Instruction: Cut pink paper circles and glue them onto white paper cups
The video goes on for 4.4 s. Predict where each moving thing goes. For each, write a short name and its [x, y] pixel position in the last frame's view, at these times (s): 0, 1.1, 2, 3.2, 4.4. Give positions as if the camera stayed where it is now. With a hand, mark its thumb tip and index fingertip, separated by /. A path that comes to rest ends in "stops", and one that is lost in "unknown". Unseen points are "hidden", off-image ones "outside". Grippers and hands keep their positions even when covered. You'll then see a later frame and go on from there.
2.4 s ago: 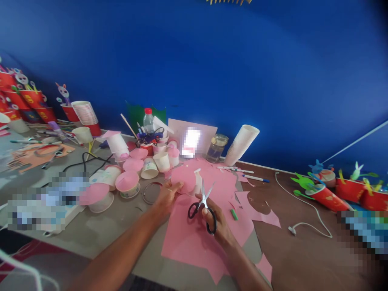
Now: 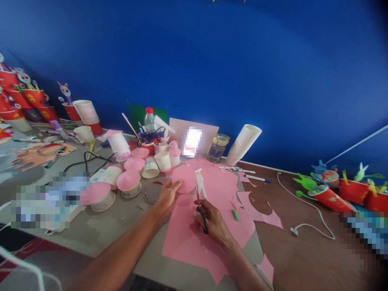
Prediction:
left hand: [185, 180]/[186, 178] [187, 182]/[189, 180] [187, 182]/[189, 184] [187, 183]/[188, 188] [186, 181]/[189, 180]
right hand: [194, 212]/[193, 204] [191, 217]/[190, 209] stops

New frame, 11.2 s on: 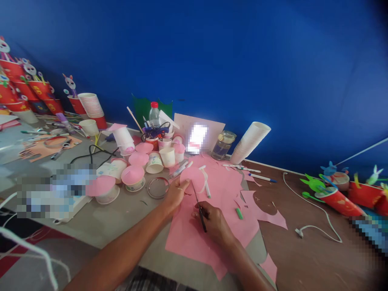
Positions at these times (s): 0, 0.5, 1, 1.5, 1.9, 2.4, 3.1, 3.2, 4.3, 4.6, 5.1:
black-handled scissors: [199, 206] [199, 206] [203, 210] [208, 205] [203, 208] [202, 209] [202, 208] [202, 208] [203, 207] [202, 208] [208, 207]
pink paper circle: [192, 180] [192, 180] [185, 174] [189, 175] [190, 177] [190, 178] [194, 181] [194, 181] [195, 181] [194, 181] [187, 175]
left hand: [191, 179]/[191, 183] [190, 179]/[189, 187] [188, 174]/[188, 175] [188, 175]/[190, 176] [189, 176]/[191, 178] [189, 177]/[189, 181] [192, 180]/[192, 185] [193, 180]/[194, 184] [193, 181]/[193, 188] [193, 180]/[192, 187] [188, 175]/[188, 178]
right hand: [195, 211]/[195, 210] [194, 211]/[195, 210] [196, 214]/[197, 206] [203, 210]/[199, 207] [200, 214]/[197, 215] [197, 215]/[196, 214] [197, 214]/[196, 212] [197, 214]/[196, 212] [194, 215]/[196, 212] [194, 217]/[195, 212] [201, 211]/[201, 204]

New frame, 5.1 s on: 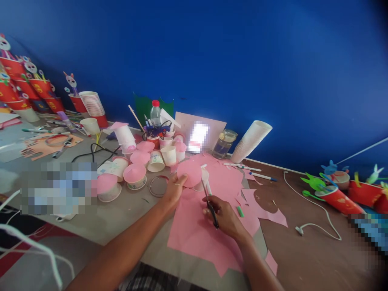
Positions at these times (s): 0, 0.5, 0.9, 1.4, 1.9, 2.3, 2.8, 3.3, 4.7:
black-handled scissors: [210, 205] [221, 194] [222, 192] [229, 189] [225, 189] [233, 188] [232, 189] [219, 194] [210, 206]
pink paper circle: [189, 174] [192, 175] [195, 177] [201, 184] [204, 186] [204, 185] [201, 184] [195, 180] [196, 180]
left hand: [189, 174]/[190, 177] [194, 176]/[194, 178] [198, 179]/[200, 179] [202, 185]/[204, 188] [205, 187]/[208, 188] [203, 186]/[206, 188] [200, 184]/[204, 185] [197, 180]/[197, 184] [196, 176]/[194, 181]
right hand: [203, 209]/[203, 202] [221, 197]/[226, 186] [223, 198]/[229, 185] [230, 194]/[235, 181] [223, 191]/[226, 183] [230, 188]/[231, 180] [227, 189]/[223, 183] [217, 198]/[208, 193] [208, 206]/[203, 209]

